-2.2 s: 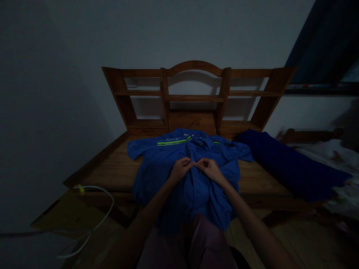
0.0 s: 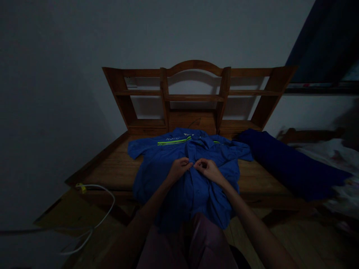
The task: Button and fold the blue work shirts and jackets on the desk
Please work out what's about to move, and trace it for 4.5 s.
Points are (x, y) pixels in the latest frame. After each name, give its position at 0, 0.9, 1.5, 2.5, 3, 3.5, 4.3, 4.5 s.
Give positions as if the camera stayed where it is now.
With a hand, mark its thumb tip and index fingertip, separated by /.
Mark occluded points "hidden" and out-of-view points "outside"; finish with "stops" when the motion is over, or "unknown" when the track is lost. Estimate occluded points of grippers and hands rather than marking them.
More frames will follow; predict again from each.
blue work shirt with neon stripe: (189, 175) (189, 174) (189, 174) (190, 176) (191, 177) (191, 168) stops
left hand: (193, 164)/(191, 164) (195, 166)/(192, 167) (193, 165)/(191, 167) (173, 170)/(166, 159) (150, 156)/(147, 157) (165, 141)/(160, 133) (198, 159)/(194, 159) (197, 157)/(193, 158)
right hand: (196, 166)/(195, 167) (200, 163)/(196, 165) (202, 161)/(198, 162) (222, 173)/(227, 157) (247, 153)/(245, 153) (225, 140)/(229, 133) (201, 157)/(199, 158) (199, 159)/(198, 159)

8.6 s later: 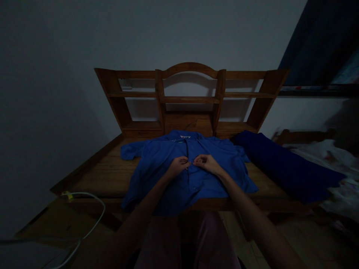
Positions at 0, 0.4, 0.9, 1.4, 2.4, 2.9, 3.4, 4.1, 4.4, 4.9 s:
right hand: (195, 164)/(195, 163) (195, 163)/(195, 164) (195, 163)/(195, 163) (194, 162)/(194, 162) (197, 157)/(193, 161) (196, 163)/(190, 155) (196, 162)/(191, 159) (196, 162)/(192, 160) (196, 162)/(194, 162) (195, 161)/(193, 159)

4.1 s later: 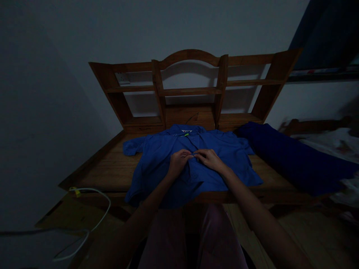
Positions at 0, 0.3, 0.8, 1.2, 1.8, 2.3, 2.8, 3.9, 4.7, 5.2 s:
left hand: (193, 156)/(191, 154) (192, 156)/(191, 154) (193, 156)/(190, 154) (193, 156)/(190, 154) (193, 157)/(191, 154) (192, 157)/(191, 154) (196, 162)/(193, 158) (199, 174)/(198, 171) (198, 173)/(197, 173) (199, 174)/(195, 174)
right hand: (197, 156)/(193, 154) (197, 156)/(195, 156) (197, 155)/(194, 153) (196, 155)/(194, 152) (196, 155)/(196, 152) (196, 155)/(195, 153) (200, 151)/(198, 150) (202, 181)/(200, 176) (201, 173)/(201, 174) (202, 173)/(203, 174)

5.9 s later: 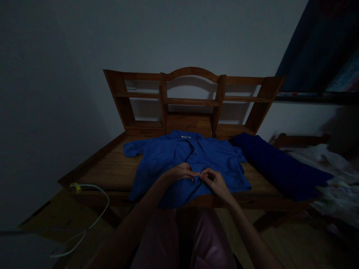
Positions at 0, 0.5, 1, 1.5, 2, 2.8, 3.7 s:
right hand: (202, 175)/(202, 177) (202, 175)/(202, 178) (201, 176)/(201, 177) (202, 176)/(202, 177) (202, 175)/(201, 176) (206, 173)/(202, 176) (211, 169)/(208, 171)

